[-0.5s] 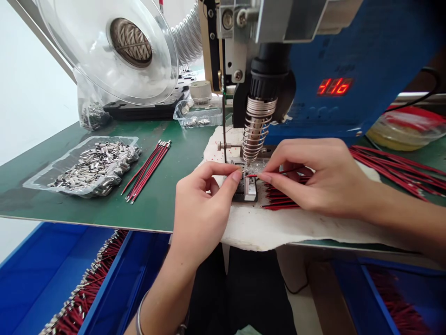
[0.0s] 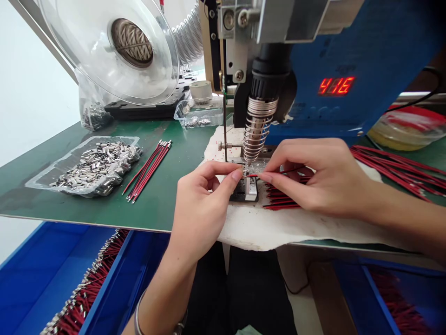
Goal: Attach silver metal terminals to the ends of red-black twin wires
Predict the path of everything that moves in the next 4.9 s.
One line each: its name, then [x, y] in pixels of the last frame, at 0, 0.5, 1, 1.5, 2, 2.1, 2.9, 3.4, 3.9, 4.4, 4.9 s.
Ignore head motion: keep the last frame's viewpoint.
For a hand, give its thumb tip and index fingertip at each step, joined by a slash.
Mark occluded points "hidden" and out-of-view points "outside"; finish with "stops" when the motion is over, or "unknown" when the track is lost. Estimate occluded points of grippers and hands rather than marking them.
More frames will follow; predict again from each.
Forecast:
red-black twin wire: [280, 172] [279, 172] [279, 172] [280, 172] [281, 172] [281, 172] [279, 170] [279, 171] [288, 184] [290, 188] [289, 189]
silver metal terminal: [245, 173] [246, 174] [243, 173] [245, 173] [242, 169] [243, 169] [245, 172] [246, 172] [252, 180] stops
left hand: [243, 169]/[241, 174] [244, 169]/[243, 175] [243, 168]/[240, 174] [245, 169]/[242, 174] [241, 167]/[239, 170] [242, 168]/[240, 171] [244, 168]/[240, 170] [245, 168]/[240, 172] [253, 180]/[247, 181] stops
right hand: [267, 173]/[272, 182] [265, 174]/[270, 182] [265, 175]/[270, 183] [266, 174]/[271, 183] [266, 174]/[269, 180] [266, 174]/[269, 181] [263, 170]/[269, 178] [262, 172]/[270, 178] [266, 183]/[264, 186] [272, 179]/[262, 194] [274, 176]/[265, 191]

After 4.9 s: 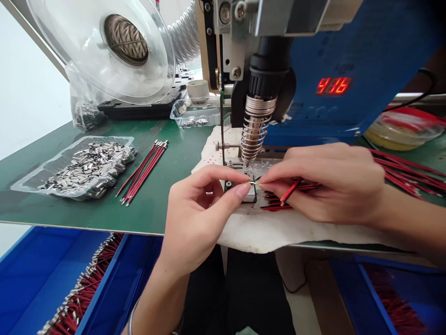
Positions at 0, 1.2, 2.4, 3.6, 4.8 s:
red-black twin wire: [288, 191] [278, 165] [278, 171] stops
silver metal terminal: [252, 183] [240, 168] [243, 171] stops
left hand: [253, 183]/[247, 184] [239, 171]/[237, 172] stops
right hand: [273, 178]/[264, 193] [272, 166]/[271, 175] [259, 173]/[265, 178] stops

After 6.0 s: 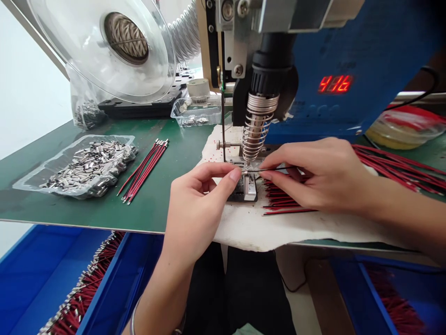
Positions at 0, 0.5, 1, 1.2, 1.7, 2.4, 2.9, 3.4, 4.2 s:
red-black twin wire: [280, 167] [281, 171] [280, 170] [280, 169] [280, 169] [281, 170] [280, 170] [288, 180] [286, 174]
silver metal terminal: [244, 170] [244, 172] [243, 173] [243, 174] [243, 173] [242, 174] [242, 174] [244, 181] [246, 174]
left hand: [241, 170]/[237, 176] [243, 169]/[239, 177] [235, 163]/[232, 177] [229, 158]/[216, 194] [223, 160]/[211, 197] [222, 160]/[213, 198] [222, 161]/[212, 198] [220, 172]/[221, 213] [218, 183]/[218, 236]
right hand: [266, 172]/[263, 173] [267, 174]/[261, 180] [267, 172]/[260, 180] [267, 173]/[260, 180] [266, 171]/[261, 180] [267, 174]/[262, 181] [268, 173]/[262, 179] [270, 177]/[271, 188] [271, 172]/[272, 181]

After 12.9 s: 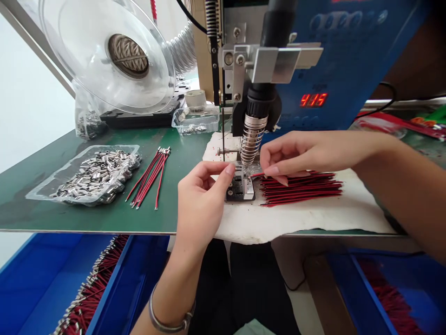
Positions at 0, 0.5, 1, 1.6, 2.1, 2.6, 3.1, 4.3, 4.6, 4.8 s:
silver metal terminal: [235, 167] [240, 172] stops
left hand: [235, 165]/[231, 170] [239, 170]/[237, 174] stops
right hand: [263, 177]/[277, 182] [259, 178]/[263, 181] [254, 176]/[260, 180] [253, 175]/[257, 181] [253, 174]/[259, 181] [256, 174]/[261, 182] [254, 173]/[259, 181] [246, 175]/[256, 183] stops

